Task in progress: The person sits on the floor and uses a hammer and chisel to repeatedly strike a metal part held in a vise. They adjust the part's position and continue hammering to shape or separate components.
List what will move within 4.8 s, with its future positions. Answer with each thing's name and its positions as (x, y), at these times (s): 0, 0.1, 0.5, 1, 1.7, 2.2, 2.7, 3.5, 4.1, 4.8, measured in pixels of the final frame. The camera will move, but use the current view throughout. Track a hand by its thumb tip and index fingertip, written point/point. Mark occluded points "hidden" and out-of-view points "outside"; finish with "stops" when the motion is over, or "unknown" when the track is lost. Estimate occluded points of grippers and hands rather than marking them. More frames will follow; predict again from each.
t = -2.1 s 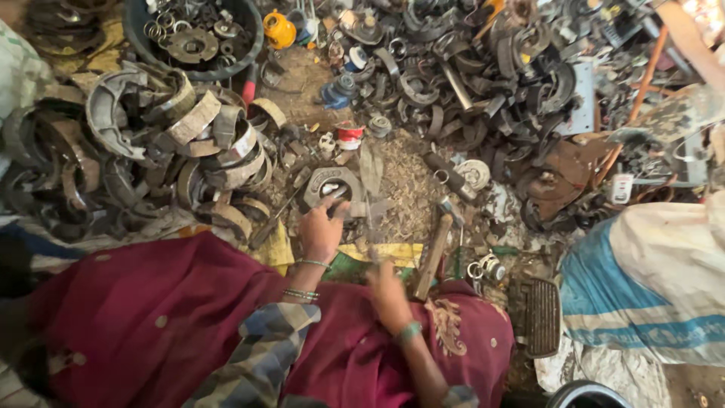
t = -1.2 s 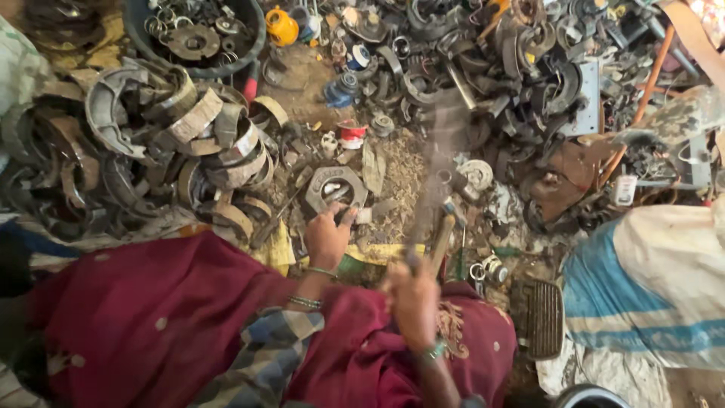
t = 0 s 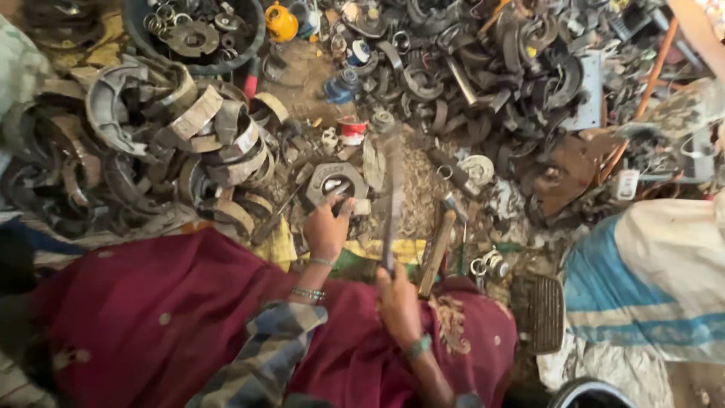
long curved machete blade: (393, 204) (472, 187) (384, 214) (479, 211) (371, 218) (534, 224) (589, 267) (456, 198) (491, 208) (372, 217)
right hand: (385, 275)/(387, 269) (414, 264)/(412, 257) (377, 274)/(381, 274) (408, 269)/(403, 265) (378, 268)/(380, 267) (417, 265)/(409, 268) (451, 266)/(445, 260) (397, 260)/(394, 268) (424, 261)/(413, 269) (387, 271)/(383, 277)

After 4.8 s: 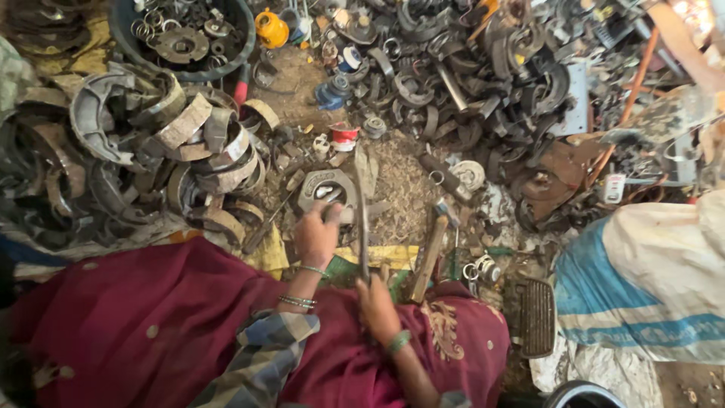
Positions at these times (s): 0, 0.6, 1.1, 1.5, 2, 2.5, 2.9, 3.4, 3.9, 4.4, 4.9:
long curved machete blade: (362, 221) (356, 217) (498, 216) (470, 184) (393, 220) (358, 229) (583, 258) (461, 189) (368, 207) (377, 228) (378, 225)
curved metal brake shoe: (340, 214) (330, 209) (336, 209) (345, 214) (329, 208) (326, 205) (331, 208) stops
left hand: (342, 206)/(327, 204) (330, 201)/(318, 201) (325, 204)/(314, 206) (337, 205)/(322, 205) (316, 199)/(310, 206) (313, 202)/(309, 206) (315, 203)/(302, 204) (319, 204)/(309, 204) (327, 205)/(315, 205) (320, 205)/(312, 206) (317, 204)/(310, 207)
right hand: (378, 275)/(375, 281) (371, 278)/(366, 275) (403, 268)/(398, 267) (408, 260)/(406, 255) (380, 275)/(380, 281) (368, 281)/(370, 282) (424, 275)/(422, 267) (403, 274)/(401, 271) (367, 281)/(370, 278) (372, 281)/(374, 285) (382, 278)/(381, 282)

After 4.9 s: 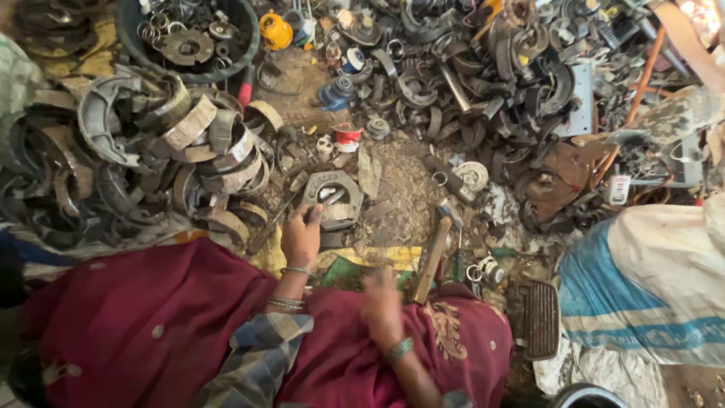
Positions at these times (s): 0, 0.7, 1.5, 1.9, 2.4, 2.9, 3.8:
long curved machete blade: (379, 227) (361, 224) (409, 195) (353, 228) (378, 227) stops
curved metal brake shoe: (335, 212) (337, 217) (323, 208) (326, 213) (318, 227) (312, 220) (341, 209)
left hand: (319, 206)/(312, 209) (330, 210)/(320, 209) (308, 208)/(302, 211) (307, 210)/(303, 213) (295, 220)/(292, 217) (321, 227)/(304, 210) (349, 214)/(344, 195)
right hand: (383, 280)/(382, 283) (368, 281)/(367, 281) (394, 278)/(392, 279) (369, 278)/(369, 281) (362, 279)/(365, 289) (355, 283)/(360, 288) (353, 286)/(360, 287)

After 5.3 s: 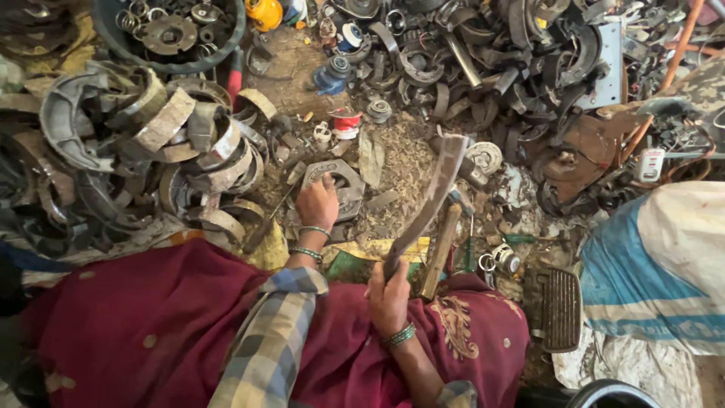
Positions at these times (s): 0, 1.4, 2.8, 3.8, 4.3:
long curved machete blade: (431, 204) (373, 206) (518, 168) (405, 179) (377, 201)
left hand: (328, 174)/(324, 193) (329, 175)/(325, 191) (325, 175)/(323, 185) (326, 178)/(314, 155) (326, 179)/(314, 156)
right hand: (376, 268)/(384, 263) (367, 263)/(366, 263) (413, 243)/(414, 236) (395, 253)/(393, 255) (374, 252)/(377, 251)

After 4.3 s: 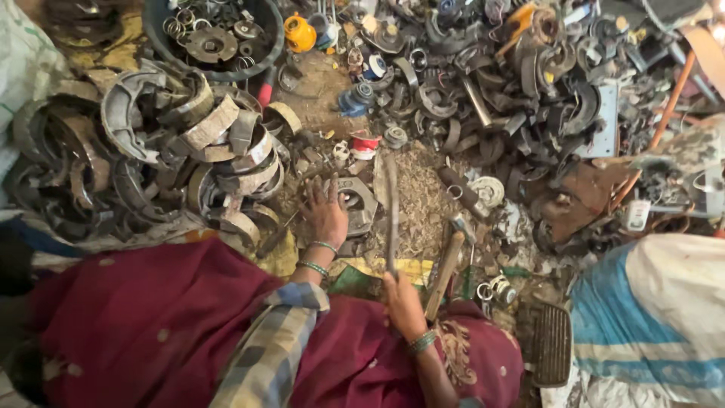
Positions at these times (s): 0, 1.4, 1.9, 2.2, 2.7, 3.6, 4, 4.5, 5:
long curved machete blade: (392, 215) (504, 190) (471, 180) (371, 213) (407, 195) (393, 238) (396, 228) (386, 237) (388, 215)
curved metal brake shoe: (355, 218) (359, 211) (358, 213) (355, 211) (341, 228) (341, 228) (341, 228) hidden hidden
left hand: (343, 189)/(334, 167) (344, 189)/(335, 167) (343, 190)/(335, 168) (341, 192)/(332, 170) (327, 196)/(312, 179) (313, 240)/(317, 214) (313, 247)/(324, 218) (321, 252)/(329, 221) (341, 239)/(342, 206)
right hand: (385, 264)/(388, 263) (428, 257)/(425, 254) (416, 264)/(418, 264) (382, 267)/(391, 265) (397, 262)/(397, 267) (374, 270)/(375, 270) (365, 285)/(376, 260) (379, 283)/(380, 272) (374, 272)/(377, 263)

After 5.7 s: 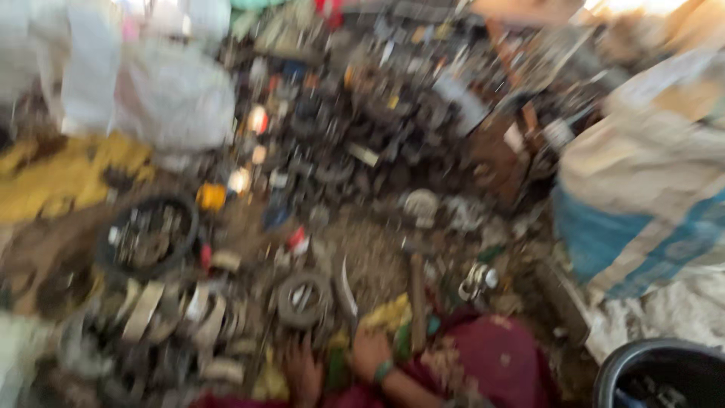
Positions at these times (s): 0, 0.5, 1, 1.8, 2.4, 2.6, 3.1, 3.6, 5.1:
long curved machete blade: (348, 297) (345, 330) (348, 327) (346, 305) (348, 320) (325, 326) (327, 334) (315, 330) (343, 329)
left hand: (321, 366)/(306, 334) (310, 365)/(295, 358) (315, 350)/(298, 337) (305, 351)/(296, 331) (306, 352)/(295, 331) (302, 352)/(289, 333) (299, 356)/(289, 337) (302, 355)/(291, 337) (302, 359)/(290, 346)
right hand: (348, 358)/(364, 340) (348, 372)/(349, 370) (353, 364)/(356, 365) (353, 365)/(357, 355) (354, 373)/(359, 361) (349, 377)/(357, 372) (347, 370)/(356, 364) (344, 372)/(351, 366) (350, 362)/(363, 359)

